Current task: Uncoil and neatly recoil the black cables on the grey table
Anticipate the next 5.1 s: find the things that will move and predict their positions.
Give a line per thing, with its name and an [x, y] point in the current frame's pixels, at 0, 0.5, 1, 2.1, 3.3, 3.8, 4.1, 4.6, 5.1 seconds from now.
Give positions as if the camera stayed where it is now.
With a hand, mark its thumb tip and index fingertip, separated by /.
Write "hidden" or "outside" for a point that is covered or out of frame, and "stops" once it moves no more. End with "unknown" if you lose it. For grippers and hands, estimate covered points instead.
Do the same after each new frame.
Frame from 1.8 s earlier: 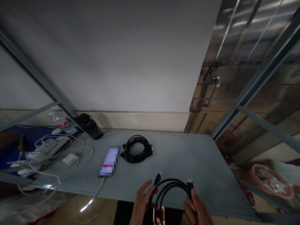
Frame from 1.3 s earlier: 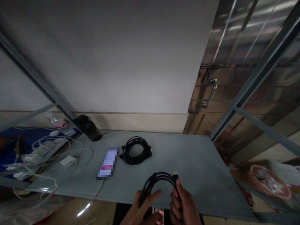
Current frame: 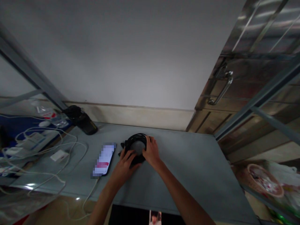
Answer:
black cable: [137, 148] [165, 152] [186, 158] [188, 156] stops
black cable: [136, 149] [165, 154] [188, 160] [190, 156] stops
black cable bundle: [136, 151] [165, 155] [188, 160] [189, 157] stops
left hand: [138, 162]/[138, 155] [157, 168]/[165, 161] [170, 173]/[178, 163] [127, 173]/[127, 168] stops
right hand: [145, 149]/[145, 136] [175, 153]/[170, 140] [195, 163]/[197, 151] [209, 187]/[212, 181] [212, 188]/[212, 184] stops

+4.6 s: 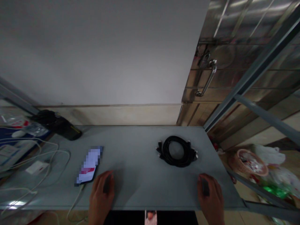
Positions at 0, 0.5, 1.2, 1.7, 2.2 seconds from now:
black cable: [177, 151] [177, 151] [177, 151] [176, 149] [181, 146]
right hand: [199, 180]/[200, 177] [199, 181]/[199, 177] [188, 178]/[191, 169] [170, 163]/[174, 156] [173, 157]/[177, 152]

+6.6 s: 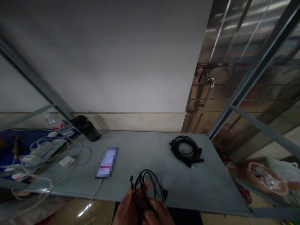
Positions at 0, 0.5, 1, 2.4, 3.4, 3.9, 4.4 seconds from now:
black cable: [148, 189] [148, 192] [150, 183] [137, 160] stops
black cable: [186, 149] [186, 149] [186, 149] [184, 144] [193, 136] [199, 130] [213, 132]
left hand: [129, 189]/[141, 185] [136, 195]/[144, 189] unknown

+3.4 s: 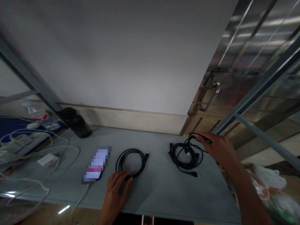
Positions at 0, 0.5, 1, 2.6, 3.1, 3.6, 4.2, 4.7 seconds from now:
black cable: [199, 144] [212, 140] [226, 143] [172, 198] [179, 199] [188, 209] [191, 205] [183, 207]
left hand: [130, 179]/[130, 174] [130, 180]/[129, 174] [130, 180]/[130, 174] [154, 206]/[148, 183] [153, 205]/[154, 192] [160, 184]/[159, 178] [141, 196]/[138, 180] [146, 213]/[148, 198]
right hand: [197, 136]/[197, 134] [220, 140]/[221, 137] [221, 153]/[223, 146] unknown

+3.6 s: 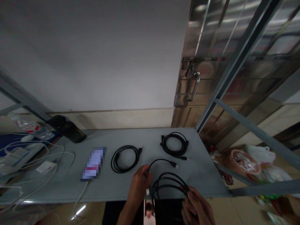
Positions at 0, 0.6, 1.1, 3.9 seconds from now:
black cable: [170, 186] [169, 181] [162, 183] [154, 185]
left hand: [150, 172]/[151, 167] [128, 182]/[127, 171] [132, 194]/[135, 183] [126, 190]/[133, 178]
right hand: [191, 191]/[181, 188] [191, 188]/[187, 185] [181, 185]/[175, 187] [174, 188]/[169, 189]

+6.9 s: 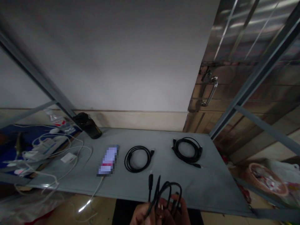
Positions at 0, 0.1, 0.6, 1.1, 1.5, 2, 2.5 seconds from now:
black cable: hidden hidden hidden [161, 188] [136, 160] [138, 152] [138, 152]

